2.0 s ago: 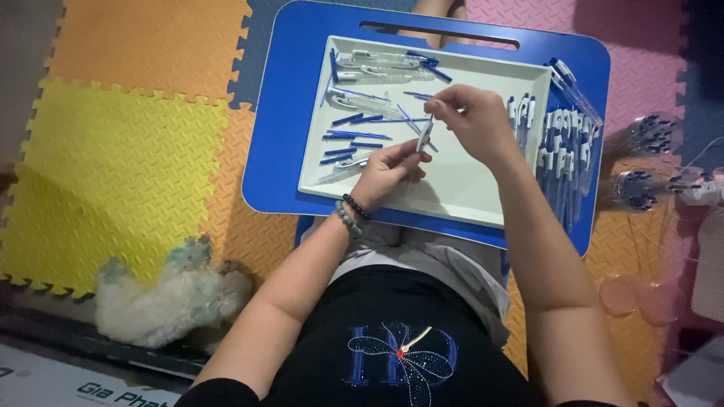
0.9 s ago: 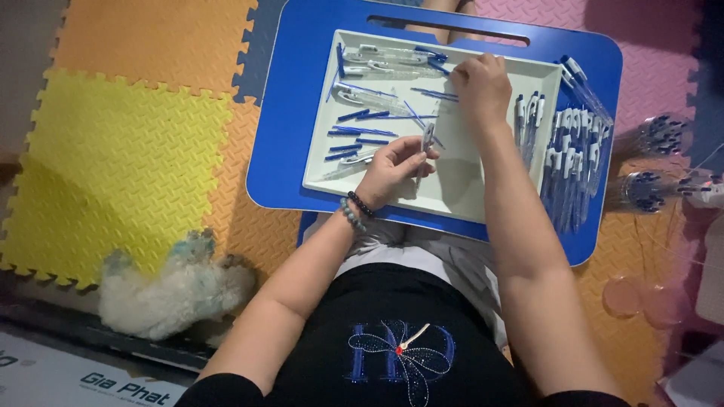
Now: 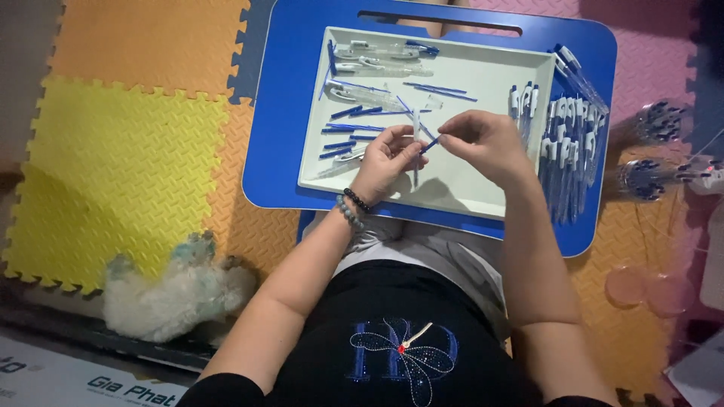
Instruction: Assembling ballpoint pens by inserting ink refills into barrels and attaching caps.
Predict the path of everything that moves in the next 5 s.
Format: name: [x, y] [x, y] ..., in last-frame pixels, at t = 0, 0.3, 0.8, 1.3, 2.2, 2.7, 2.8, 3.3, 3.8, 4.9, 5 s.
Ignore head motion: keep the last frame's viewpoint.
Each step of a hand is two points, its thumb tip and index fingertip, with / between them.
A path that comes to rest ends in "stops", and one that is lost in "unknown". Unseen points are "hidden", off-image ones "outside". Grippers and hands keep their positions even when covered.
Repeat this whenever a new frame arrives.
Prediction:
blue pen cap piece: [431, 145] [448, 111] [447, 107] [442, 106] [437, 106] [436, 108] [436, 106] hidden hidden hidden hidden
left hand: [418, 145]/[414, 129] [421, 149]/[422, 133] [424, 158]/[429, 138] [423, 154]/[429, 136] [421, 153]/[429, 135] [422, 151]/[429, 133] [421, 150]/[428, 132] [423, 147]/[429, 133] [424, 150]/[430, 137] stops
right hand: [445, 141]/[444, 132] [462, 94]/[466, 90] [458, 89]/[468, 84] [448, 96]/[450, 85] [440, 95]/[444, 85] [441, 103]/[443, 90] [440, 106]/[442, 94] [440, 107]/[440, 105] [442, 114]/[446, 115] [440, 112]/[454, 117] [440, 110]/[453, 116]

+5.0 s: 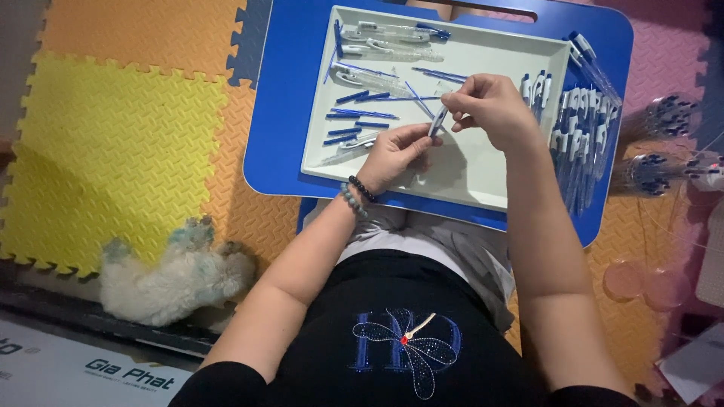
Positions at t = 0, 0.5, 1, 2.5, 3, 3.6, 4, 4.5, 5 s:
clear pen barrel with white clip: [433, 131] [432, 131] [429, 134] [519, 110] stops
clear pen barrel with white clip: [393, 31] [393, 31] [393, 31] [404, 36] [405, 119] [431, 110] [437, 115] stops
left hand: [428, 142]/[436, 128] [427, 141]/[436, 124] [428, 138]/[432, 122] [426, 142]/[435, 126] [415, 125]/[424, 117] [424, 139]/[432, 117] [426, 147]/[434, 127] stops
right hand: [446, 97]/[459, 104] [448, 99]/[450, 101] [439, 103]/[444, 93] [442, 55]/[438, 50] [442, 134]/[443, 128] [455, 81]/[457, 60] [453, 75]/[460, 60] [452, 85]/[453, 82] [451, 92]/[450, 83]

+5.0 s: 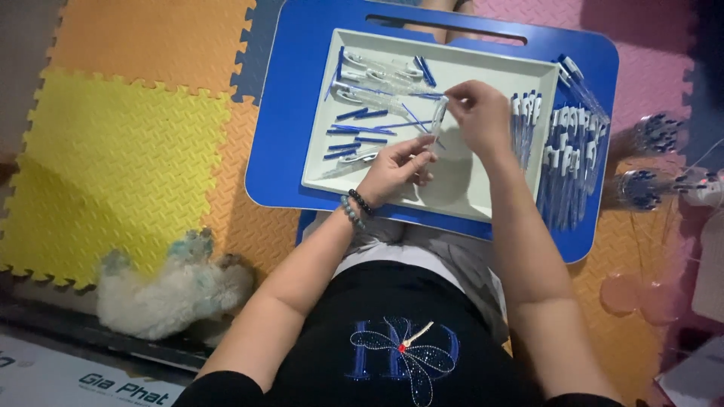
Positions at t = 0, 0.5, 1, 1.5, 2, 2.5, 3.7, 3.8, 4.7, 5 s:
blue ink refill: [441, 90] [441, 90] [441, 90] [441, 90] [446, 97] [474, 94] [457, 105] [452, 112] [443, 121] [444, 123]
right hand: [449, 102]/[449, 94] [441, 105]/[428, 83] [508, 52]/[508, 42] [467, 95]/[465, 88] [470, 102]/[468, 96] [494, 96]/[497, 87] [458, 81]/[470, 72] [457, 86]/[466, 78] [458, 82]/[456, 87] [460, 78]/[457, 86]

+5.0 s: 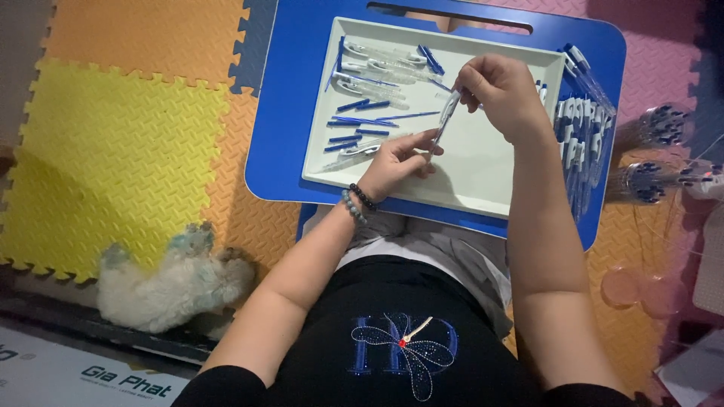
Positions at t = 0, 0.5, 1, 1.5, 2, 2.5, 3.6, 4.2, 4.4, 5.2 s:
clear pen barrel with white clip: [443, 121] [444, 120] [445, 126] [440, 121] [437, 150] [445, 194] [445, 205] [420, 97] [417, 76] [439, 89]
blue ink refill: hidden hidden hidden hidden hidden outside outside outside outside [476, 2]
left hand: [425, 160]/[437, 130] [423, 162]/[437, 129] [425, 163]/[434, 133] [425, 156]/[432, 125] [437, 177]/[442, 153] [434, 216]/[450, 199] [440, 228]/[457, 217] [419, 126]/[428, 103] [412, 112]/[420, 83] [427, 123]/[434, 104]
right hand: [461, 73]/[458, 81] [461, 77]/[462, 78] [474, 89]/[470, 89] [479, 93]/[477, 90] [499, 34]/[502, 34] [522, 10]/[516, 1] [556, 18]/[562, 17] outside [606, 8]/[627, 3] outside

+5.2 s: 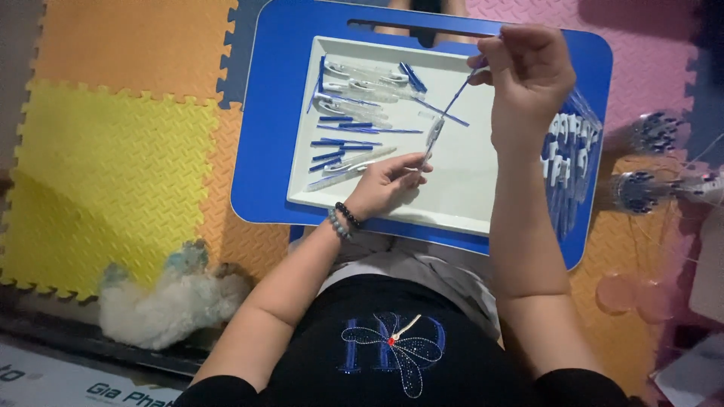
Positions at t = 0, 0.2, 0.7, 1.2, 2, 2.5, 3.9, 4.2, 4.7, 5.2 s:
clear pen barrel with white clip: [431, 144] [433, 142] [407, 140] [426, 135] [437, 144] [437, 142] [437, 134] stops
blue ink refill: [460, 90] [479, 85] [460, 150] stops
blue pen cap piece: [415, 77] [415, 77] [415, 77] [446, 73] [482, 69] [451, 93] [451, 108] stops
left hand: [419, 179]/[426, 157] [419, 179]/[428, 154] [412, 177]/[410, 155] [420, 178]/[422, 153] [421, 183]/[429, 159] [419, 184]/[427, 160] [421, 174]/[428, 149] stops
right hand: [487, 45]/[509, 35] [509, 35]/[530, 28] [449, 91]/[452, 87] [451, 92]/[456, 52] [459, 90]/[466, 69] [456, 96]/[462, 74] [455, 90]/[455, 79] [450, 95]/[447, 89] [452, 95]/[447, 94] [438, 130]/[444, 93]

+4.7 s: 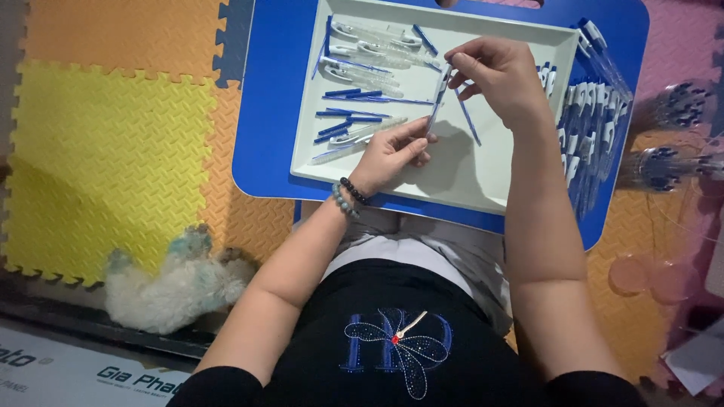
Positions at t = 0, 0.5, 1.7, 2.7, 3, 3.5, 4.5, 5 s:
clear pen barrel with white clip: [438, 102] [439, 103] [480, 141] [481, 120] [481, 113] [512, 94] [511, 98] hidden
blue pen cap piece: [449, 62] [446, 65] hidden hidden [472, 78] [515, 62] [514, 62] hidden
clear pen barrel with white clip: hidden hidden [377, 56] [377, 56] [377, 56] [377, 56] [382, 83] [390, 117]
left hand: [422, 146]/[430, 120] [427, 150]/[432, 122] [424, 151]/[435, 137] [422, 154]/[433, 139] [425, 157]/[436, 144] [425, 155]/[434, 143] [417, 144]/[425, 129] [416, 143]/[419, 141]
right hand: [454, 59]/[449, 58] [439, 98]/[446, 58] [468, 129]/[469, 105] [433, 50]/[436, 46] [490, 78]/[490, 68] [513, 106]/[521, 79] [425, 111]/[423, 97] [444, 81]/[442, 71]

